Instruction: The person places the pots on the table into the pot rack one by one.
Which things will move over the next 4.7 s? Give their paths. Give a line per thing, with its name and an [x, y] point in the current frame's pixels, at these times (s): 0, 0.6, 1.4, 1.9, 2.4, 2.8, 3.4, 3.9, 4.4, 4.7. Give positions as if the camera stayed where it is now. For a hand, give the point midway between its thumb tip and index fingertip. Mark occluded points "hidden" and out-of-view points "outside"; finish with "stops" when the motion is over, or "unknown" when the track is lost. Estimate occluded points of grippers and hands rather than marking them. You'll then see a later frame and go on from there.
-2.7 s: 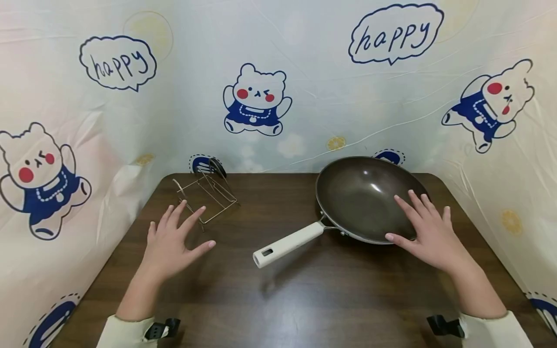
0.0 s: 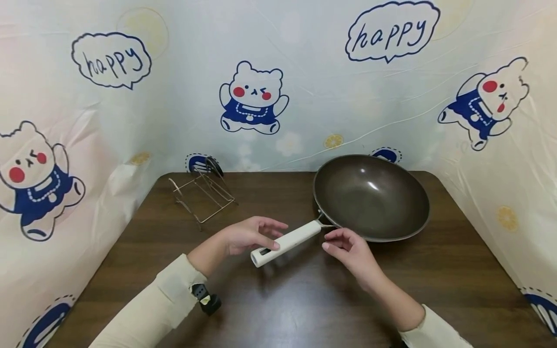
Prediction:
white wok with dark interior and cream handle: [367, 199] [365, 198] [366, 200] [364, 190] [357, 171] [346, 154] [324, 146] [304, 142] [294, 141] [285, 140]
left hand: [275, 237] [281, 253] [282, 269] [282, 274] [279, 272] [279, 268] [283, 263] [283, 266] [280, 264] [279, 261]
right hand: [317, 243] [301, 236] [297, 244] [296, 246] [290, 241] [286, 236] [281, 235] [281, 231] [278, 230] [275, 229]

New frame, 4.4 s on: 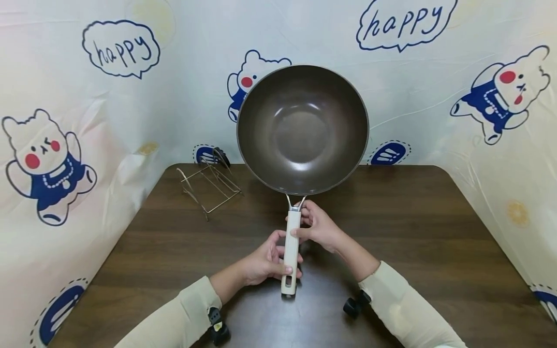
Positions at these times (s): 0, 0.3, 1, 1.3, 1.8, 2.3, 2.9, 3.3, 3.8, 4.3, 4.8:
white wok with dark interior and cream handle: [302, 133] [293, 131] [262, 124] [261, 122] [256, 113] [241, 117] [216, 120] [213, 115] [181, 113] [172, 126] [179, 147]
left hand: [285, 255] [285, 253] [278, 247] [274, 245] [273, 239] [270, 241] [263, 240] [261, 238] [251, 234] [245, 238] [245, 245]
right hand: [284, 222] [282, 221] [268, 214] [264, 213] [263, 205] [257, 207] [248, 206] [244, 203] [229, 202] [221, 211] [222, 218]

